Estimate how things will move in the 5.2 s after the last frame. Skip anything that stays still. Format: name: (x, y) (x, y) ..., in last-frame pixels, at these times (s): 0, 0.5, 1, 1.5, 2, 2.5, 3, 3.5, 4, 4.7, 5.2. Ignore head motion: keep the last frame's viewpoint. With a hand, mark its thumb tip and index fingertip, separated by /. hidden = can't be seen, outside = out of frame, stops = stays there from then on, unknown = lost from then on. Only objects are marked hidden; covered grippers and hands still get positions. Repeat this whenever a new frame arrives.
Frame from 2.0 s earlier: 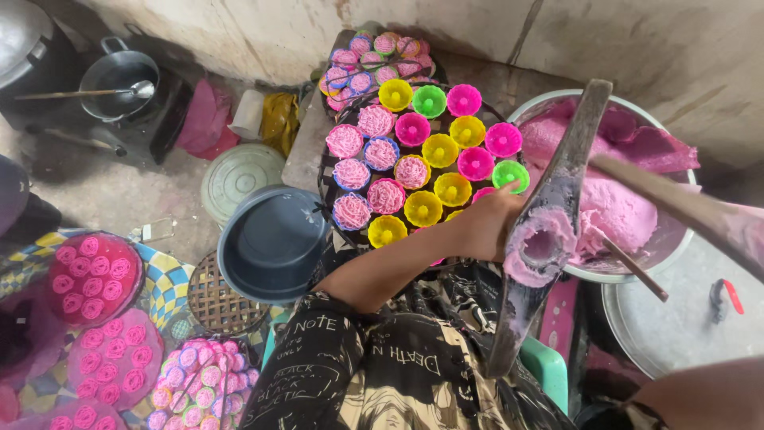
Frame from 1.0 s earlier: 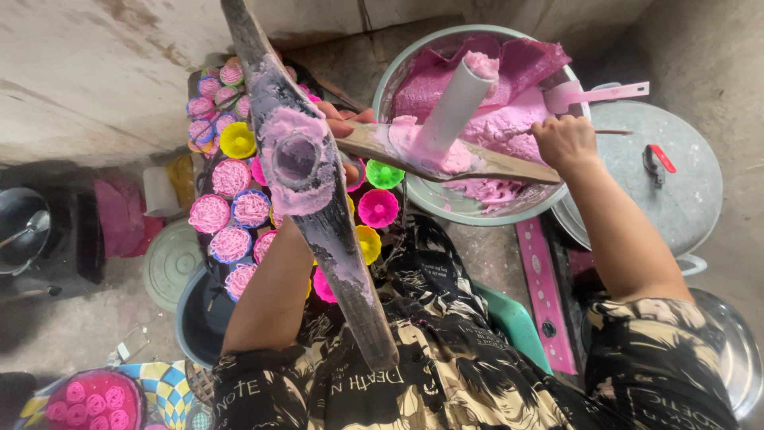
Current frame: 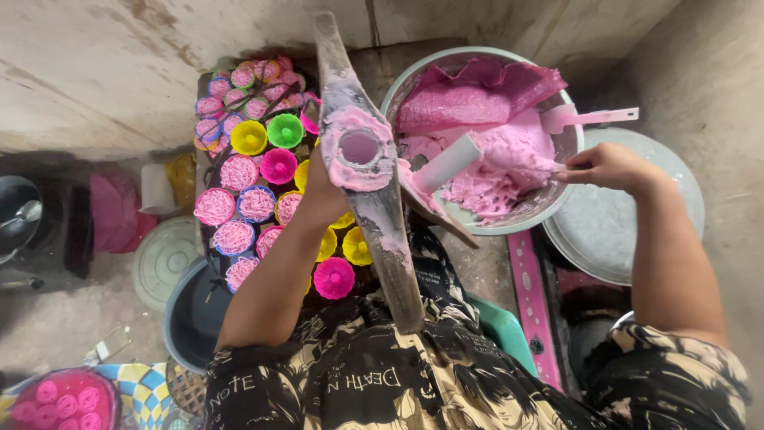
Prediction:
wooden press handle with metal barrel: (361, 155) (471, 177) (463, 149) (480, 160) (433, 130) (442, 139) (440, 136) (431, 145) (333, 121) (261, 262) (291, 251)
wooden press handle with white plunger: (418, 188) (452, 216) (455, 201) (463, 197) (461, 183) (472, 192) (461, 211) (454, 210) (410, 198) (350, 203) (274, 227)
flat wooden dough spatula: (552, 171) (581, 150) (617, 148) (609, 136) (647, 128) (520, 178) (516, 190) (515, 177) (481, 208) (421, 262) (421, 262)
left hand: (370, 177)/(369, 144) (466, 186)/(463, 165) (442, 159)/(440, 149) (479, 169)/(468, 149) (439, 141)/(432, 124) (449, 147)/(443, 127) (439, 147)/(433, 141) (433, 150)/(437, 138) (376, 113)/(381, 89) (275, 281)/(274, 248) (288, 272)/(280, 254)
right hand: (561, 179)/(564, 172) (603, 157)/(595, 142) (583, 145)/(586, 131) (563, 148)/(595, 140) (617, 134)/(639, 127) (535, 182)/(543, 171) (520, 184)/(536, 172) (521, 184)/(532, 173) (521, 170)/(522, 147) (359, 264)/(360, 170) (315, 288)/(264, 234)

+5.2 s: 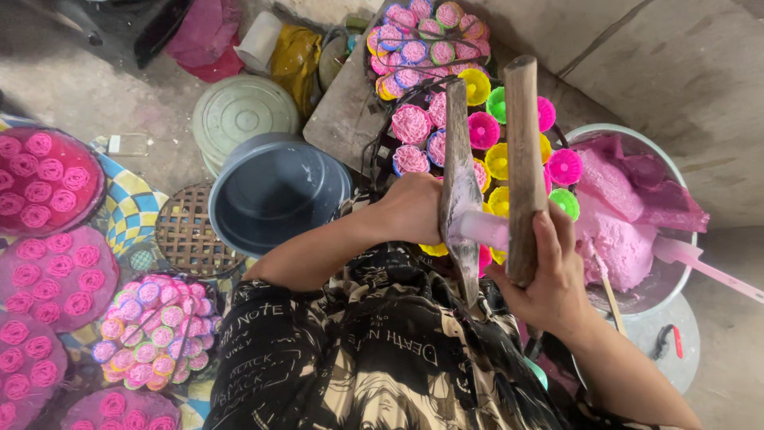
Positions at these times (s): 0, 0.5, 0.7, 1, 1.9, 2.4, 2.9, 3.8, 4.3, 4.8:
wooden press handle with metal barrel: (460, 215) (475, 229) (489, 275) (487, 230) (483, 234) (471, 232) (524, 210) (510, 215) (505, 213) (497, 201)
wooden press handle with white plunger: (523, 203) (582, 210) (604, 231) (553, 211) (525, 223) (508, 226) (567, 199) (541, 213) (531, 208) (527, 201)
left hand: (444, 229)/(447, 210) (445, 204)/(518, 103) (428, 188)/(549, 42) (431, 55)/(502, 55) (397, 75)/(441, 94) (389, 77)/(428, 99) (479, 32)/(521, 55) (442, 63)/(497, 67) (434, 59)/(489, 68) (433, 48)/(497, 63)
right hand: (491, 268)/(543, 211) (611, 327)/(500, 283) (666, 356)/(527, 337) (618, 294)/(522, 293) (582, 300)/(542, 289) (555, 303)/(529, 283) (620, 266)/(562, 276) (581, 261)/(569, 279) (566, 261)/(560, 279) (552, 261)/(531, 256)

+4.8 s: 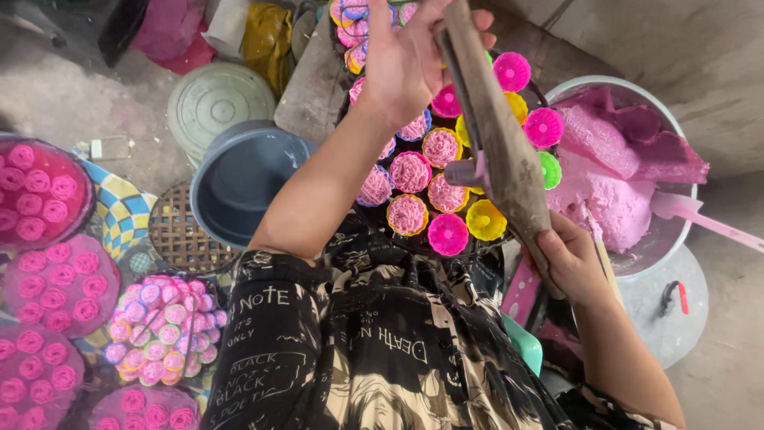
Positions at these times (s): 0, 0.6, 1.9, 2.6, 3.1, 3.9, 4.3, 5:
wooden press handle with metal barrel: (480, 171) (651, 220) (608, 123) (557, 158) (555, 167) (566, 191) (563, 187) (601, 203)
wooden press handle with white plunger: (513, 167) (698, 216) (704, 194) (601, 217) (598, 225) (596, 248) (565, 243) (553, 240)
flat wooden dough spatula: (600, 248) (600, 248) hidden (634, 225) (602, 246) (601, 251) (667, 243) (749, 285)
left hand: outside/(465, 9) (607, 223)/(616, 209) (640, 163)/(658, 124) (577, 160)/(588, 143) (571, 190)/(584, 161) (576, 225)/(594, 187) (562, 208)/(578, 174) (586, 206)/(578, 193)
right hand: (546, 230)/(524, 227) (713, 186)/outside (601, 237)/(623, 222) (635, 220)/(627, 216) (590, 242)/(579, 231) (589, 240)/(590, 231) (679, 270)/(669, 256) (718, 268)/(718, 256)

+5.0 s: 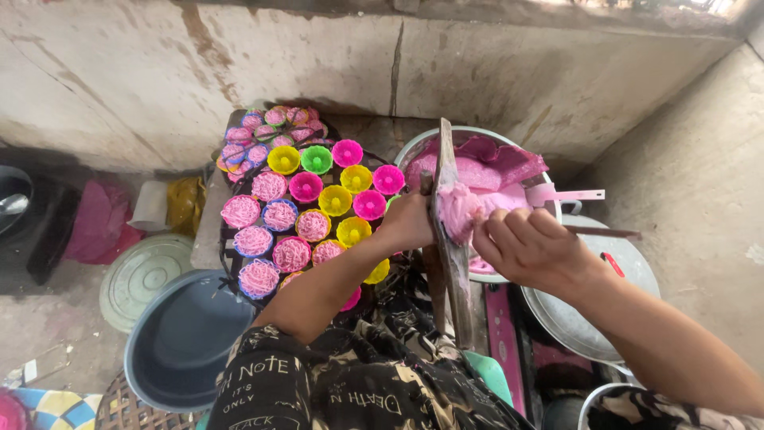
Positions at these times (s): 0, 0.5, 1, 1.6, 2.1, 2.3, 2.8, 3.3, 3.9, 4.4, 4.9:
wooden press handle with metal barrel: (451, 217) (451, 220) (419, 209) (430, 218) (428, 217) (403, 192) (421, 204) (420, 209) (423, 214) (363, 177) (326, 185)
wooden press handle with white plunger: (434, 263) (433, 258) (415, 264) (423, 270) (419, 271) (428, 248) (442, 262) (435, 275) (426, 281) (414, 266) (382, 284)
flat wooden dough spatula: (549, 227) (579, 201) (563, 204) (542, 206) (540, 218) (560, 203) (510, 231) (489, 235) (502, 211) (506, 229) (480, 276)
left hand: (440, 224)/(432, 217) (443, 227)/(438, 215) (413, 216)/(409, 204) (427, 225)/(421, 211) (415, 221)/(410, 214) (406, 199)/(401, 191) (418, 211)/(418, 198) (416, 214)/(415, 206) (417, 222)/(422, 205) (387, 216)/(391, 199) (342, 222)/(352, 210)
right hand: (505, 224)/(496, 216) (540, 211)/(542, 203) (538, 211)/(552, 196) (521, 216)/(525, 197) (492, 220)/(488, 210) (555, 209)/(573, 194) (507, 243)/(514, 231) (487, 245)/(499, 234) (499, 229)/(510, 221) (511, 239)/(517, 227) (475, 284)/(482, 270)

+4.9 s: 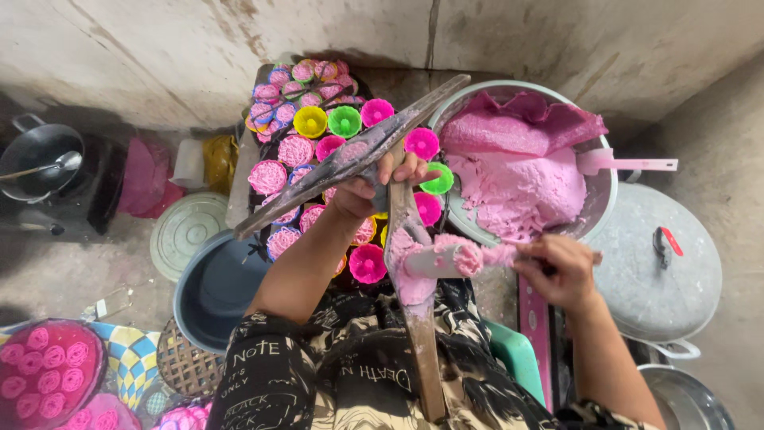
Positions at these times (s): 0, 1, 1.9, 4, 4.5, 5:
wooden press handle with metal barrel: (355, 155) (445, 195) (72, 264) hidden (325, 184) (327, 216)
wooden press handle with white plunger: (412, 263) (470, 140) (240, 221) hidden (368, 198) (400, 176)
flat wooden dough spatula: (519, 254) (515, 227) (521, 250) stops
left hand: (371, 196)/(382, 182) (409, 122)/(436, 132) (149, 258)/(125, 247) unknown
right hand: (513, 263)/(522, 249) (520, 241)/(527, 235) (407, 220)/(403, 209) (344, 209)/(339, 160) (370, 213)/(365, 141) (396, 253)/(412, 159)

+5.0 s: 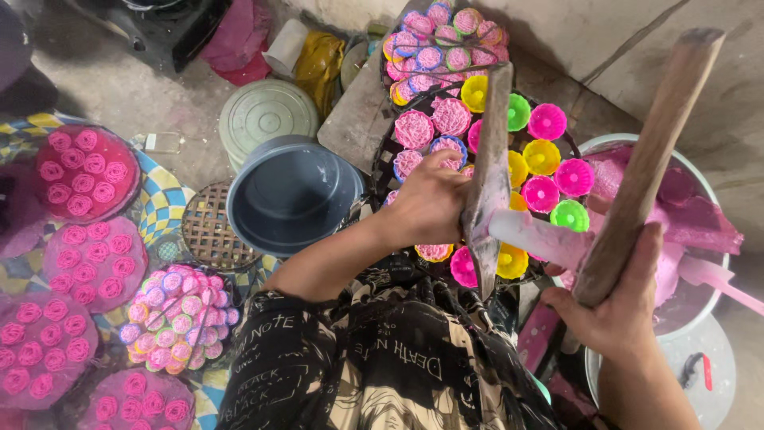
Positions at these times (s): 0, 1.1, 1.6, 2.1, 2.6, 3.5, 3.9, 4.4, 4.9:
wooden press handle with metal barrel: (486, 209) (594, 337) (569, 226) (553, 210) (549, 224) (551, 285) (515, 289) (518, 284) (508, 276)
wooden press handle with white plunger: (621, 227) (752, 361) (642, 222) (606, 204) (595, 220) (608, 285) (557, 287) (557, 282) (541, 273)
left hand: (468, 227)/(480, 199) (631, 220)/outside (560, 36)/(619, 52) (533, 32)/(563, 53) (531, 47)/(556, 78) (530, 84)/(610, 97) (457, 108)/(529, 109) (473, 106)/(528, 121) (459, 102)/(512, 124)
right hand: (549, 291)/(665, 225) (753, 426)/(583, 350) (688, 311)/(595, 278) (648, 297)/(591, 274) (627, 308)/(588, 287) (661, 364)/(576, 349) (607, 351)/(568, 342) (602, 343)/(577, 344) (582, 337)/(566, 342)

